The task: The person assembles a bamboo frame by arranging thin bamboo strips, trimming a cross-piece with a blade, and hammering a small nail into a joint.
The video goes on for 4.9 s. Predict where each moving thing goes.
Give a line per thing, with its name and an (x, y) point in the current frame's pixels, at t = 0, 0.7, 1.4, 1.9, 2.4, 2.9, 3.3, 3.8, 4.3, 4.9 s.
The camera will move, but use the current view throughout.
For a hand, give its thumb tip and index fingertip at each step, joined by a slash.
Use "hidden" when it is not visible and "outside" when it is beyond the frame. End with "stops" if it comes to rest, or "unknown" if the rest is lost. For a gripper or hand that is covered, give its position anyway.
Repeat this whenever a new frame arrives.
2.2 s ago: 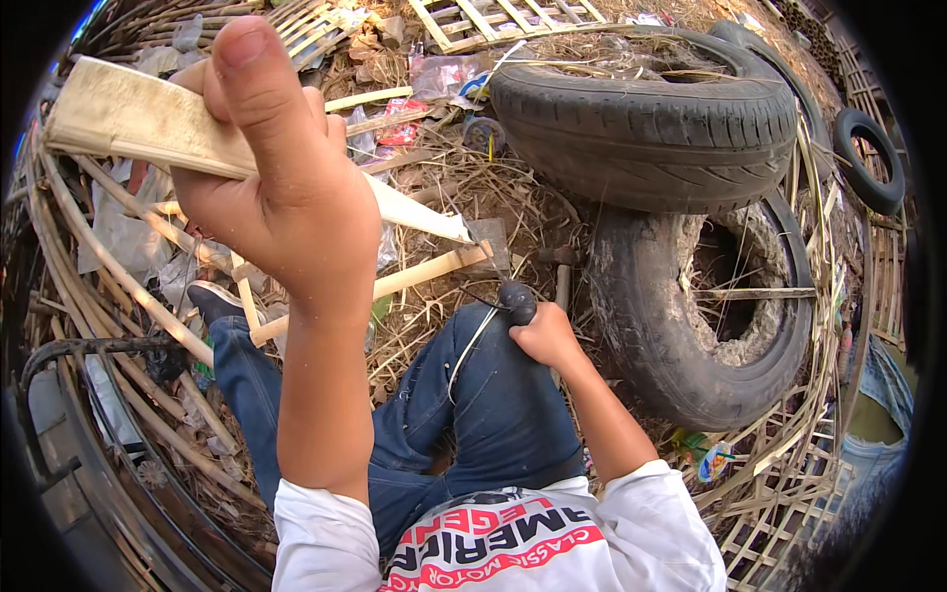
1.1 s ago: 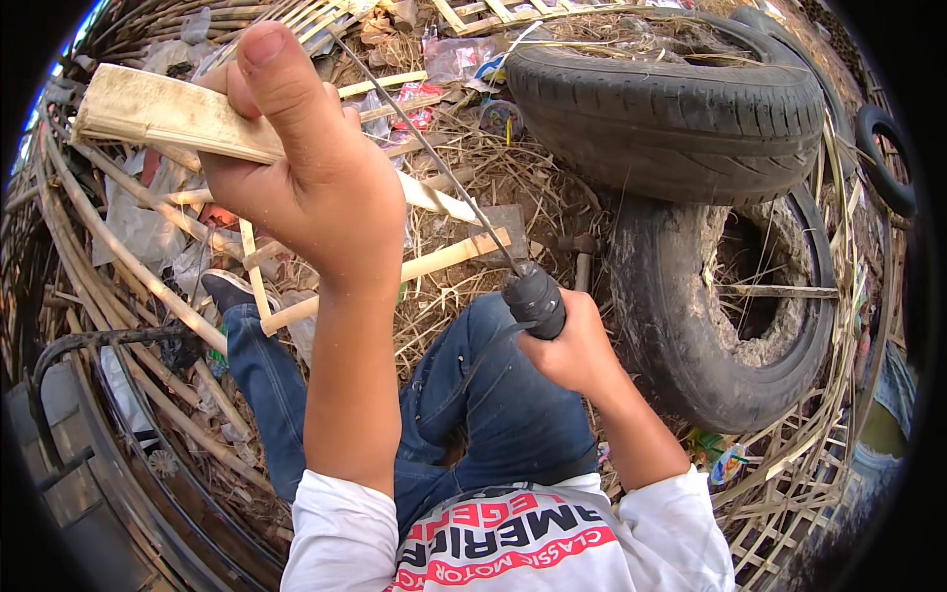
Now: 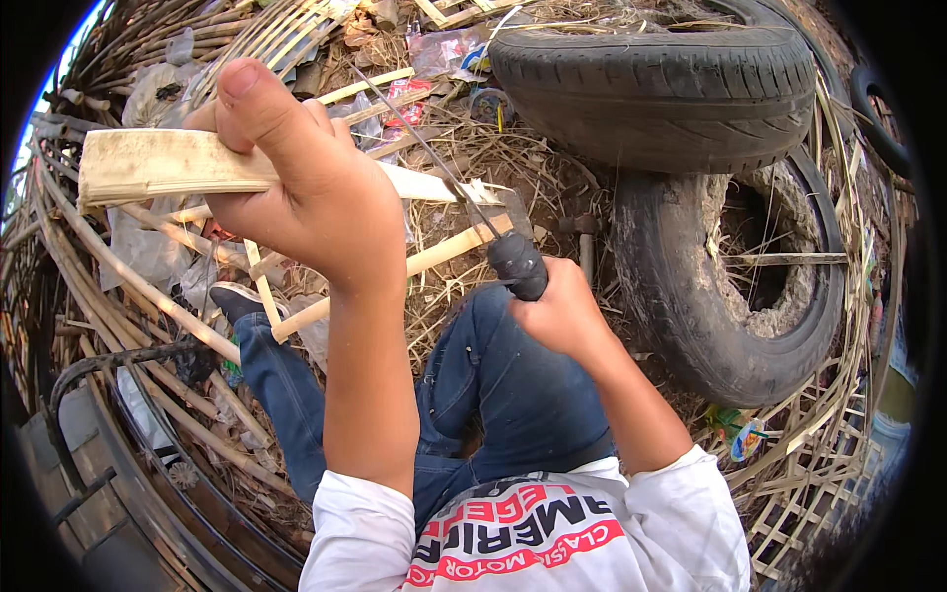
flat bamboo strip: (397, 181) (438, 168) (453, 186) (463, 148) outside (366, 15) (354, 45) (330, 55) (298, 234) (362, 264)
machete with black handle: (465, 195) (476, 180) (494, 196) (496, 186) (531, 195) (519, 204) (517, 181) (541, 217) (534, 211) (529, 220)
left hand: (232, 60)/(270, 139) (279, 23)/(302, 114) (296, 29)/(298, 121) outside/(327, 74) outside outside outside/(380, 5) outside/(341, 35) (104, 206)/(145, 230) (156, 277)/(194, 275)
right hand: (515, 299)/(520, 289) (519, 301)/(526, 294) (542, 290)/(549, 284) (535, 294)/(543, 294) (544, 275)/(552, 271) (539, 282)/(542, 279) (542, 287)/(545, 285) (570, 303)/(576, 303) (565, 341)/(572, 338) (546, 366)/(556, 371)

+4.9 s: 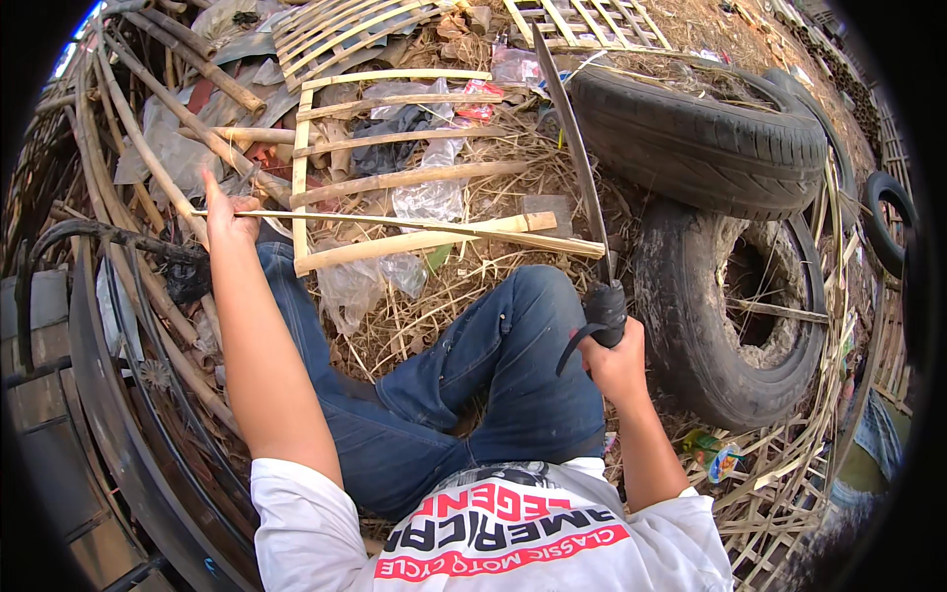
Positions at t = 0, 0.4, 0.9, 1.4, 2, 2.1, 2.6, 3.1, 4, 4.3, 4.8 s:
flat bamboo strip: (407, 223) (400, 262) (392, 296) (396, 298) (455, 302) (451, 303) (520, 292) (572, 295) (530, 272) (543, 285) (529, 300)
machete with black handle: (592, 207) (641, 213) (672, 231) (680, 224) (758, 211) (748, 205) (793, 192) (549, 212) (773, 151) (738, 170) (751, 178)
left hand: (203, 163)/(236, 181) (187, 205)/(219, 232) (165, 273)/(201, 254) (182, 274)/(219, 246) (300, 341)/(275, 346) (349, 338)/(303, 293) (466, 391)/(422, 370) (519, 400)/(472, 391) (477, 330)/(451, 330) (455, 320)/(439, 304) (455, 314)/(434, 298)
right hand: (579, 335)/(587, 341) (576, 322)/(581, 327) (571, 329)/(590, 324) (580, 339)/(602, 328) (682, 314)/(697, 295) (687, 310)/(699, 289) (711, 281)/(721, 278) (676, 323)/(686, 291) (790, 303)/(802, 287) (754, 319)/(767, 308) (744, 323)/(755, 307)

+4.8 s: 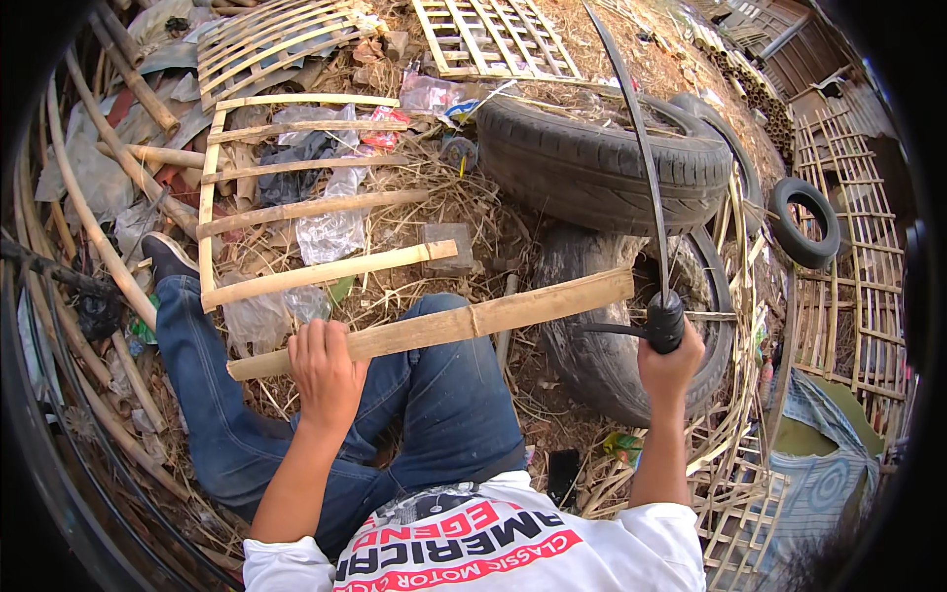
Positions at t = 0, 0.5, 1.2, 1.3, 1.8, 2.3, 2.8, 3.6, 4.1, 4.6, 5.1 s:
flat bamboo strip: (436, 329) (455, 292) (442, 376) (426, 358) (484, 344) (421, 336) (437, 335) (445, 343) (361, 321) (367, 279) (434, 188)
machete with black handle: (654, 200) (467, 241) (658, 167) (738, 172) (483, 275) (765, 199) (654, 305) (665, 219) (680, 354) (672, 375) (672, 375)
left hand: (365, 347)/(343, 332) (411, 400)/(397, 414) (384, 465)/(377, 457) (377, 455)/(380, 451) (423, 476)/(408, 441) (376, 450)/(369, 430) (391, 436)/(382, 418) (408, 446)/(396, 434) (363, 358)/(329, 332) (358, 295)/(352, 255) (398, 181)/(399, 150)
right hand: (651, 331)/(661, 316) (592, 368)/(603, 336) (697, 273)/(707, 259) (735, 273)/(743, 260) (622, 343)/(632, 315) (749, 300)/(756, 293) (674, 399)/(687, 387) (677, 344)/(689, 328) (681, 425)/(692, 417) (609, 357)/(610, 331) (479, 300)/(472, 299)

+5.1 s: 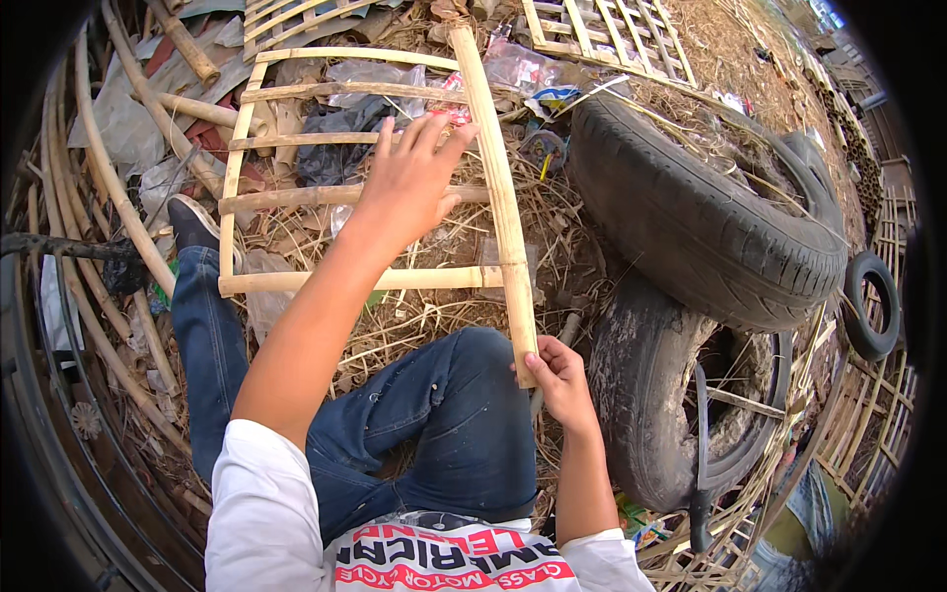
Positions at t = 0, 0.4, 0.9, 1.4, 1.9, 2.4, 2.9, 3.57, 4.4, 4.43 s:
flat bamboo strip: (502, 200) (507, 175) (505, 195) (484, 191) (480, 180) (480, 177) (497, 172) (459, 174) (468, 179) (472, 180)
partly built bamboo frame: (352, 175) (372, 175) (369, 176) (359, 175) (358, 177) (347, 186) stops
left hand: (456, 187)/(462, 149) (461, 262)/(429, 278) (439, 263)/(415, 277) (438, 265)/(416, 279) (431, 232)/(413, 230) (423, 151)/(410, 137) (421, 125)/(395, 135) (421, 126)/(395, 136) (424, 146)/(405, 130) (428, 154)/(410, 138)
right hand: (527, 354)/(518, 347) (515, 277)/(506, 274) (510, 280)/(497, 278) (492, 314)/(492, 288) (490, 303)/(491, 295) (495, 301)/(492, 301) (492, 305)/(486, 304) (483, 302)/(480, 292) stops

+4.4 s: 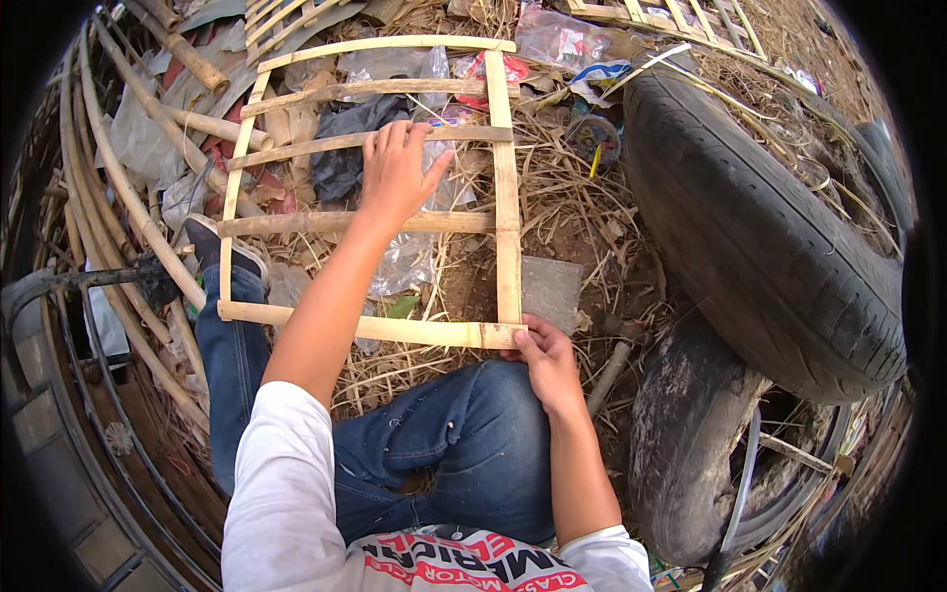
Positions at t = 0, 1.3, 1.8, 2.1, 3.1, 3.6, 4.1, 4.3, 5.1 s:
flat bamboo strip: (506, 181) (507, 186) (502, 186) (502, 187) (517, 171) (519, 165) (516, 172) (514, 169) (512, 161)
left hand: (449, 153)/(428, 135) (509, 251)/(492, 224) (505, 249)/(487, 225) (483, 296)/(445, 311) (511, 270)/(483, 291) (508, 268)/(478, 295) (498, 269)/(467, 295) (493, 267)/(468, 282) (444, 143)/(440, 100)
right hand: (515, 329)/(511, 317) (507, 327)/(503, 308) (511, 343)/(520, 311) (514, 341)/(529, 312) (539, 318)/(560, 311) (542, 323)/(556, 310) (531, 321)/(545, 315) (528, 320)/(543, 313) (525, 324)/(550, 317)

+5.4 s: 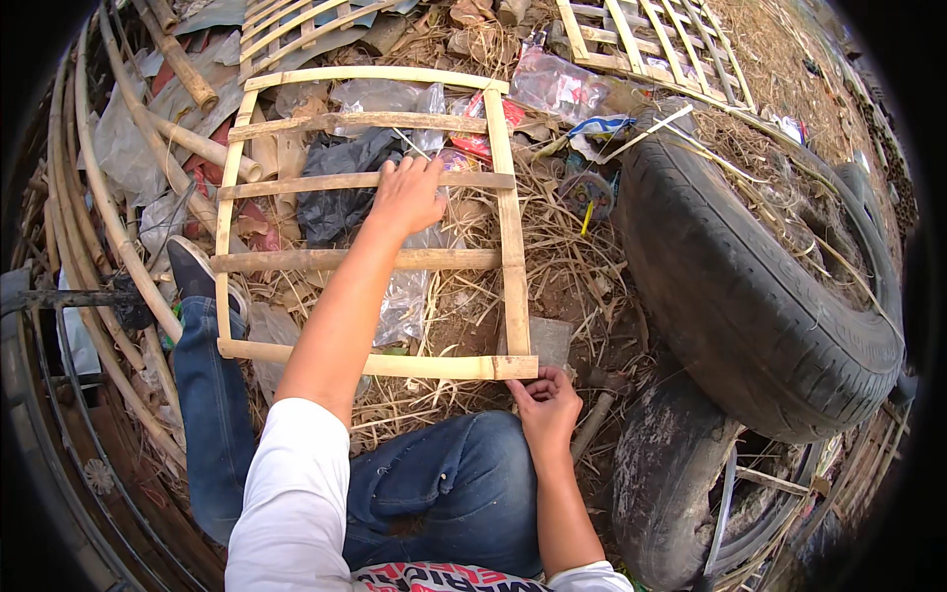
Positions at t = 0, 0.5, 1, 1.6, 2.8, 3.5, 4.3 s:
flat bamboo strip: (511, 218) (506, 224) (507, 222) (506, 225) (510, 217) (510, 222) (539, 227)
left hand: (436, 198)/(435, 164) (480, 245)/(459, 229) (511, 291)/(492, 285) (488, 298)/(469, 283) (363, 465)/(342, 443) (352, 464)/(334, 446) (457, 234)/(420, 251)
right hand: (510, 380)/(532, 373) (504, 379)/(529, 370) (501, 376)/(524, 369) (502, 376)/(523, 368) (516, 349)/(545, 341) (512, 351)/(539, 342) (551, 367)/(561, 342)

